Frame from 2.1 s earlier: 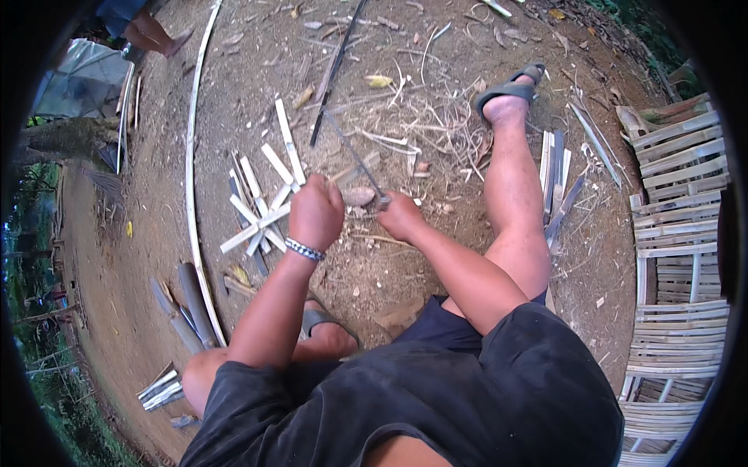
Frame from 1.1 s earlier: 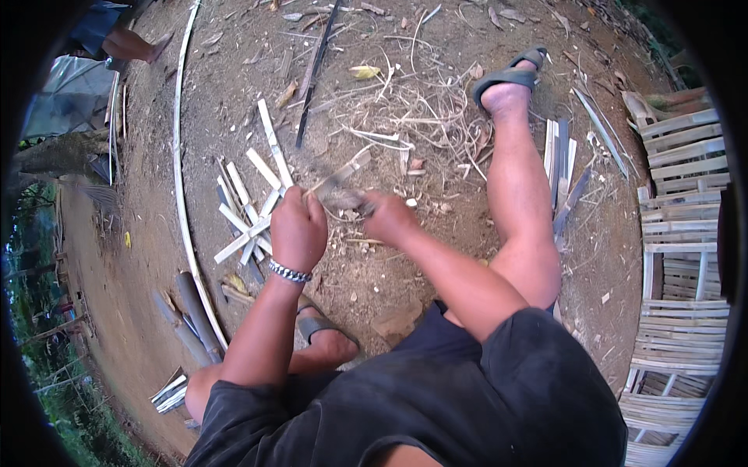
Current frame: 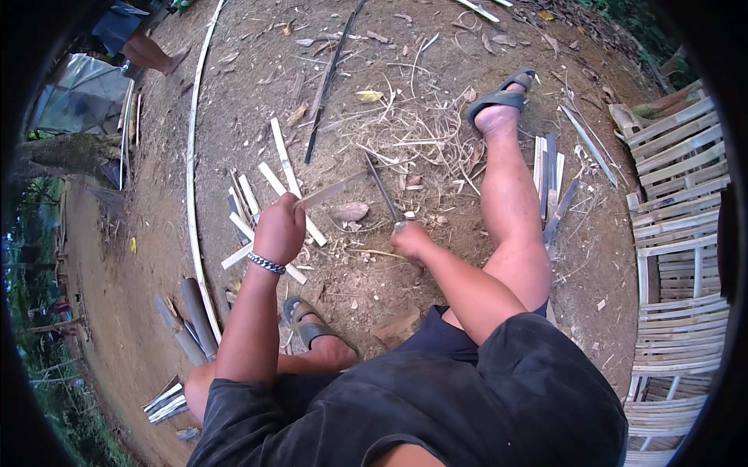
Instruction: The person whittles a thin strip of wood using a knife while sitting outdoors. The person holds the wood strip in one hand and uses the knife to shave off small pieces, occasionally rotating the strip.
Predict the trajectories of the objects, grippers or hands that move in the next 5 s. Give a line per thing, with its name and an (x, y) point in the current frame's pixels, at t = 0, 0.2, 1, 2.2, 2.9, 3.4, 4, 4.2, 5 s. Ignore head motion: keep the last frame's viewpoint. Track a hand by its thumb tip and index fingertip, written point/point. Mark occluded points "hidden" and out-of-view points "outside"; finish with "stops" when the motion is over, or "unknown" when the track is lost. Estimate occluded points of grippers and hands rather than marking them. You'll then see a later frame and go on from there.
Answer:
long knife with wooden handle: (387, 196) (332, 208) (379, 187) (330, 204) (378, 194) (353, 205) (366, 197) (325, 211) (373, 196)
bamboo strip with dark back: (332, 189) (330, 196) (324, 189) (319, 203) (323, 196) (324, 207) (319, 199) stops
left hand: (296, 204)/(291, 209) (302, 215)/(296, 214) (292, 215)/(286, 215) (301, 222)/(299, 223) (292, 216)/(290, 213) (297, 232)/(298, 225) (287, 224)/(286, 219) (287, 226)/(287, 222) (283, 220)/(283, 228)
right hand: (391, 239)/(394, 239) (362, 239)/(360, 231) (388, 229)/(394, 231) (363, 239)/(360, 232) (390, 233)/(396, 233) (370, 235)/(369, 231) (375, 233)/(377, 231) (354, 238)/(354, 231) (389, 229)/(394, 227)

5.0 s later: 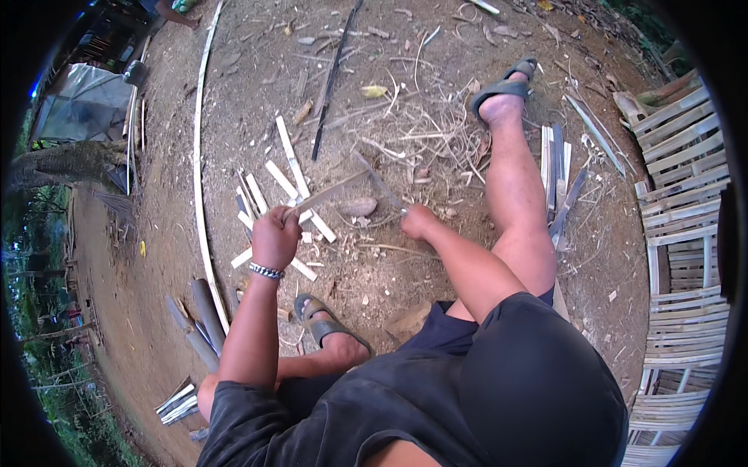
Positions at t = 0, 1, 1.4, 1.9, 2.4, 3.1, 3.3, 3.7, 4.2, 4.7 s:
long knife with wooden handle: (386, 190) (320, 219) (350, 198) (352, 210) (377, 204) (361, 202) (352, 201) (376, 199) (352, 199) (358, 194)
left hand: (295, 214)/(296, 222) (305, 228)/(308, 240) (308, 222)/(312, 235) (310, 221)/(314, 232) (305, 216)/(311, 230) (301, 219)/(302, 227) (301, 219)/(303, 232) (288, 221)/(294, 229) (295, 228)/(301, 221) (292, 226)/(298, 219)
right hand: (402, 224)/(407, 222) (365, 244)/(358, 234) (380, 235)/(370, 222) (383, 232)/(378, 226) (399, 234)/(400, 228) (385, 236)/(380, 226) (391, 232)/(385, 220) (399, 233)/(398, 226) (379, 232)/(366, 219) (397, 226)/(390, 217)

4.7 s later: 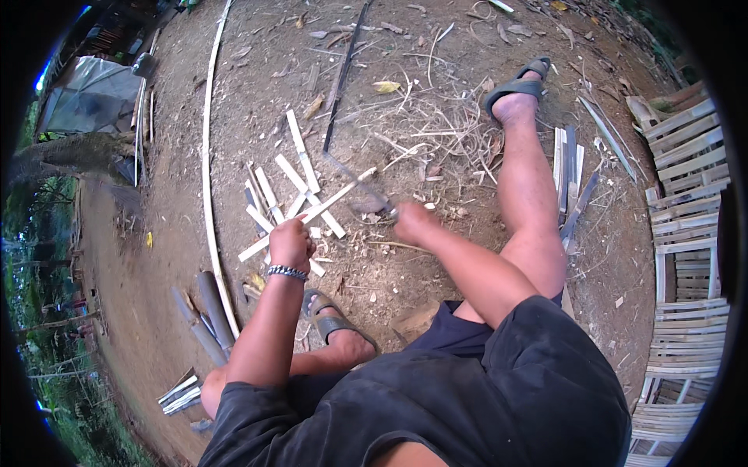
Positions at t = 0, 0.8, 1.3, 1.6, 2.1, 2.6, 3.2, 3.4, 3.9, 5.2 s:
long knife with wooden handle: (368, 190) (395, 186) (323, 205) (337, 201) (368, 191) (350, 199) (385, 180) (408, 150) (450, 102) (422, 95)
bamboo strip with dark back: (338, 195) (324, 195) (329, 194) (332, 193) (333, 192) (324, 188) (323, 185) (319, 175) (341, 172) (400, 244)
left hand: (300, 222)/(306, 215) (297, 212)/(302, 204) (303, 219)/(295, 222) (309, 219)/(303, 221) (307, 217)/(300, 224) (298, 214)/(292, 218) (255, 210)/(259, 219) (245, 215)/(249, 221) (252, 207)/(260, 211) (395, 187)/(392, 161)
right hand: (407, 224)/(400, 215) (409, 224)/(413, 223) (361, 237)/(355, 222) (366, 234)/(358, 220) (388, 225)/(378, 212) (385, 221)/(376, 215) (397, 215)/(400, 213) (397, 183)/(394, 183) (425, 138)/(420, 130) (399, 148)/(397, 141)

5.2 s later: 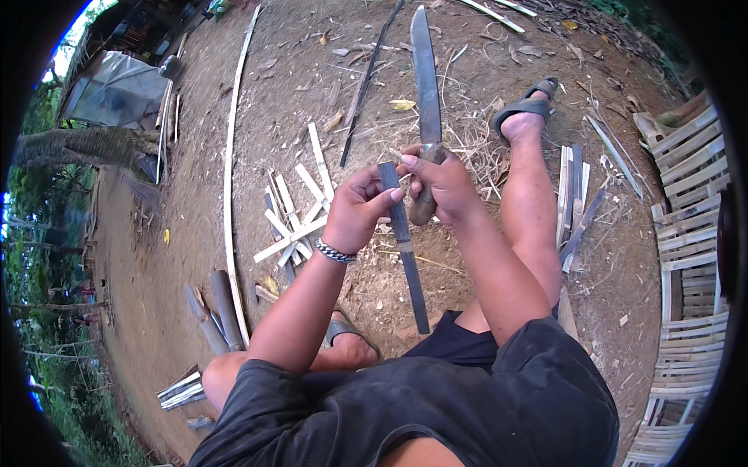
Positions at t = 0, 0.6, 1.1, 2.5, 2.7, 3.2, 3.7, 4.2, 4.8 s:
long knife with wooden handle: (429, 112) (442, 111) (400, 132) (399, 200) (388, 210) (372, 203) (369, 213) (394, 198) (342, 223)
bamboo strip with dark back: (404, 246) (399, 218) (349, 192) (335, 214) (339, 214) (351, 213) (344, 219) (336, 220) (344, 213)
left hand: (402, 194)/(401, 171) (362, 183)/(365, 176) (303, 184)/(308, 181) (296, 230)/(301, 234) (297, 233)/(304, 231) (310, 238)/(316, 233) (305, 241)/(312, 238) (321, 244)/(318, 243) (318, 236)/(320, 249)
right hand: (407, 160)/(406, 154) (420, 157)/(421, 151) (400, 190)/(405, 180) (418, 236)/(419, 232) (403, 239)/(405, 232) (395, 233)/(392, 224) (399, 243)/(398, 234) (410, 235)/(412, 234) (373, 247)/(368, 244)

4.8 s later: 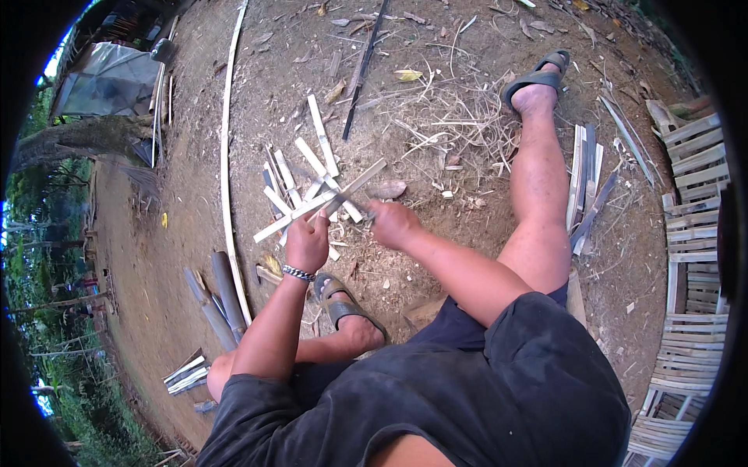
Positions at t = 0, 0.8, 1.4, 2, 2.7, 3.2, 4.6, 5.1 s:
long knife with wooden handle: (348, 198) (374, 179) (405, 179) (343, 197) (377, 190) (383, 182) (376, 175) (410, 174)
right hand: (381, 224)/(376, 220) (407, 212)/(404, 205) (434, 210)/(433, 203) (387, 223)/(380, 221) (410, 207)/(405, 210) (422, 218)/(417, 213) (415, 208)/(401, 193) (435, 209)/(433, 200)

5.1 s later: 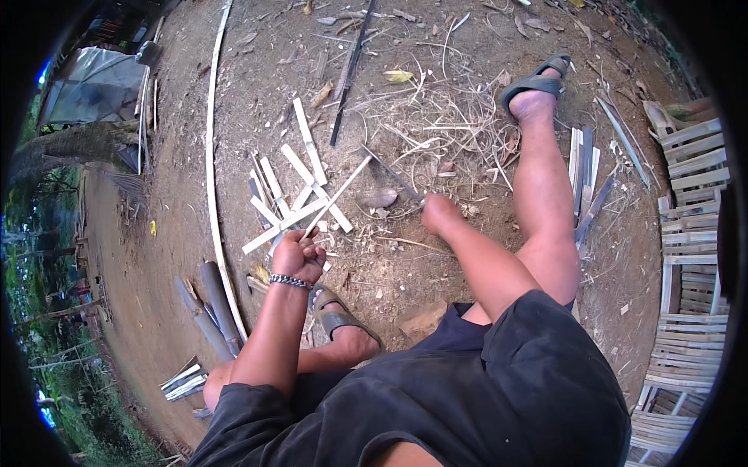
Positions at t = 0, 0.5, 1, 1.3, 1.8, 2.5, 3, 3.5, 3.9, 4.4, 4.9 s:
long knife with wooden handle: (400, 180) (391, 177) (387, 175) (395, 190) (394, 194) (427, 200) (413, 201) (343, 197) (346, 198) (429, 138) (427, 156)
bamboo strip with dark back: (339, 194) (342, 163) (457, 148) (577, 150) (600, 226) hidden hidden hidden hidden hidden hidden
pale bamboo strip: (284, 224) (284, 224) (284, 224) (284, 224) (284, 224) (284, 224) (283, 219) (268, 212) (273, 228) (297, 184) (318, 169)
left hand: (301, 232)/(314, 227) (305, 225)/(317, 227) (418, 225)/(431, 217) (569, 248)/(565, 230) (274, 218)/(270, 226) (262, 237)/(258, 230) (284, 250)/(281, 246) (313, 223)/(310, 208) (239, 191)/(255, 182) (283, 168)/(283, 169) (316, 165)/(311, 171)
right hand: (426, 216)/(424, 206) (405, 219)/(408, 216) (405, 222)/(409, 216) (416, 237)/(421, 230) (413, 226)/(417, 224) (437, 245)/(441, 237) (416, 245)/(422, 243) (338, 263)/(350, 254) (366, 259)/(375, 245) (423, 189)/(434, 181) (428, 208)/(437, 201)

